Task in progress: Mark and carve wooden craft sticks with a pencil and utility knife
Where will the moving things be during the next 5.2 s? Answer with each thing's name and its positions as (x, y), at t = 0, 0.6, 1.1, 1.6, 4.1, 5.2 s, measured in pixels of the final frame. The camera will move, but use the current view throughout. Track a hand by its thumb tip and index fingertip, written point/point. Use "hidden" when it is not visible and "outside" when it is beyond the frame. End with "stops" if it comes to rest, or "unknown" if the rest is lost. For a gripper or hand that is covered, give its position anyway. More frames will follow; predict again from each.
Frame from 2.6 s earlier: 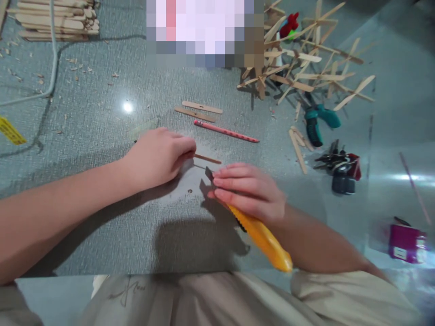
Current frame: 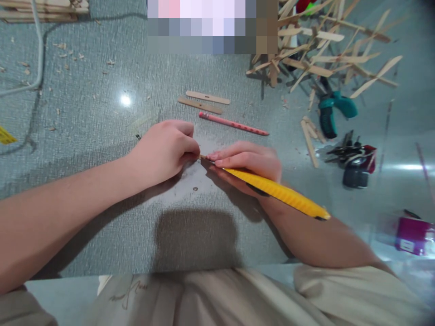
yellow utility knife: (266, 187) (272, 178) (269, 197) (264, 230) (301, 230) (285, 172)
wooden craft stick: (201, 157) (202, 157) (203, 154) (215, 165) (204, 158) (200, 153)
left hand: (192, 152)/(193, 162) (187, 152)/(194, 160) (197, 151)/(196, 158) (201, 168)/(198, 169) (196, 148)/(196, 156) (194, 147)/(197, 153)
right hand: (214, 172)/(213, 172) (212, 167)/(218, 170) (219, 179)/(216, 181) (221, 190)/(225, 203) (229, 196)/(234, 205) (217, 158)/(213, 158)

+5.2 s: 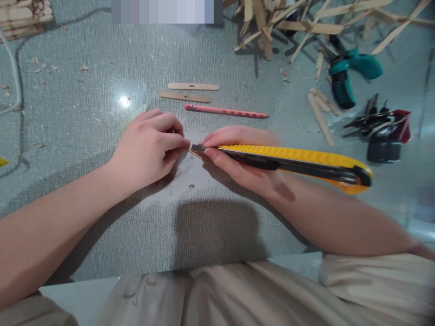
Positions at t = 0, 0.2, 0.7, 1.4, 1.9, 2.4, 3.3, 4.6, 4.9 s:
yellow utility knife: (280, 161) (278, 162) (277, 164) (268, 187) (266, 188) (269, 189) (269, 186) (271, 175) (269, 176)
left hand: (183, 145)/(188, 150) (184, 145)/(187, 148) (182, 144)/(187, 151) (184, 165)/(184, 155) (183, 164)/(184, 154) (181, 162)/(182, 155) (179, 160)/(176, 165) (181, 140)/(184, 152) (181, 141)/(185, 154)
right hand: (206, 154)/(202, 155) (205, 155)/(201, 156) (205, 156)/(201, 158) (203, 160)/(200, 169) (204, 162)/(202, 170) (207, 163)/(203, 174) (205, 166)/(204, 169) (203, 160)/(201, 163) (203, 160)/(202, 161)

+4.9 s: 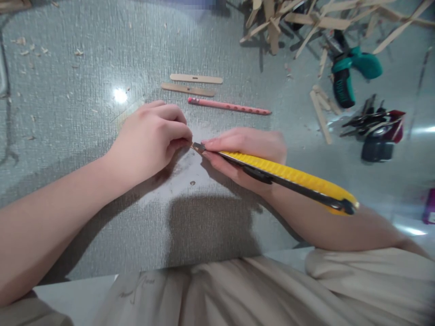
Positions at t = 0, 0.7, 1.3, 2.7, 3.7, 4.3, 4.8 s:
yellow utility knife: (275, 173) (260, 186) (248, 197) (255, 188) (265, 241) (255, 220) (264, 252)
wooden craft stick: (192, 146) (196, 144) (196, 145) (196, 143) (213, 174) (214, 190) (214, 204)
left hand: (182, 135)/(186, 150) (185, 137)/(186, 147) (180, 139)/(187, 150) (185, 135)/(188, 148) (195, 171)/(193, 176) unknown

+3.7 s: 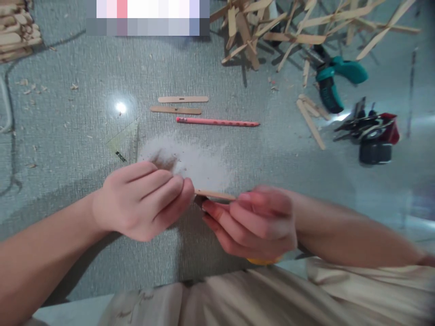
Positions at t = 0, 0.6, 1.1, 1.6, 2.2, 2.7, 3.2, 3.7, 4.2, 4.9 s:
yellow utility knife: (257, 259) (243, 240) (256, 271) (269, 301) (308, 188) (294, 180) (277, 183) (269, 196) (268, 195) (264, 198)
wooden craft stick: (203, 193) (203, 209) (203, 224) (177, 140) (186, 166) (184, 170) stops
right hand: (210, 221)/(212, 215) (210, 211)/(200, 222) (208, 230)/(206, 243) (222, 268)/(212, 259) (218, 171)/(213, 172) (209, 170)/(204, 175) (197, 175)/(192, 179) (196, 181)/(190, 183) stops

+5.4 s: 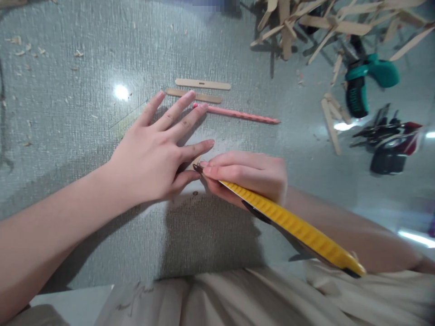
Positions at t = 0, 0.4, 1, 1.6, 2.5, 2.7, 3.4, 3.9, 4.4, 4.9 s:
yellow utility knife: (280, 217) (276, 217) (289, 208) (292, 202) (285, 213) (285, 213) (296, 200) (327, 186) (334, 185) (333, 184)
left hand: (204, 171)/(211, 146) (201, 170)/(210, 145) (199, 173)/(210, 146) (198, 173)/(210, 145) (199, 172)/(211, 145) (199, 171)/(213, 146) (198, 173)/(216, 147) (203, 181)/(190, 161) (194, 157)/(185, 161) (190, 154)/(188, 161)
right hand: (204, 175)/(212, 192) (212, 175)/(226, 202) (209, 176)/(214, 185) (211, 178)/(207, 184) (210, 182)/(207, 192) (212, 181)/(208, 192) (212, 177)/(209, 183) (226, 163)/(226, 165) (230, 165)/(226, 172) (226, 167)/(223, 175)

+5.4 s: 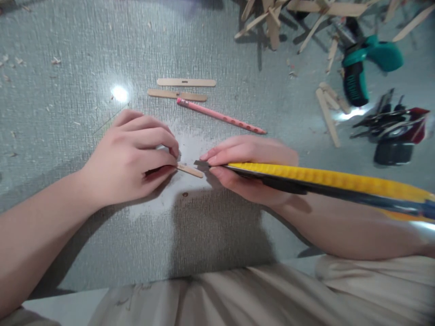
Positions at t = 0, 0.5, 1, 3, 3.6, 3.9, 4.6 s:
yellow utility knife: (315, 181) (304, 186) (310, 180) (328, 169) (298, 192) (296, 191) (279, 229)
left hand: (180, 162)/(174, 172) (179, 162)/(174, 170) (180, 171)/(170, 176) (179, 167)/(181, 167) (176, 170)/(171, 179) (177, 174)/(172, 180) (176, 174)/(182, 173)
right hand: (212, 168)/(209, 173) (205, 177)/(201, 182) (206, 169)/(201, 174) (228, 152)/(227, 159) (200, 170)/(195, 175) (199, 169)/(195, 175) (197, 186)/(193, 194)

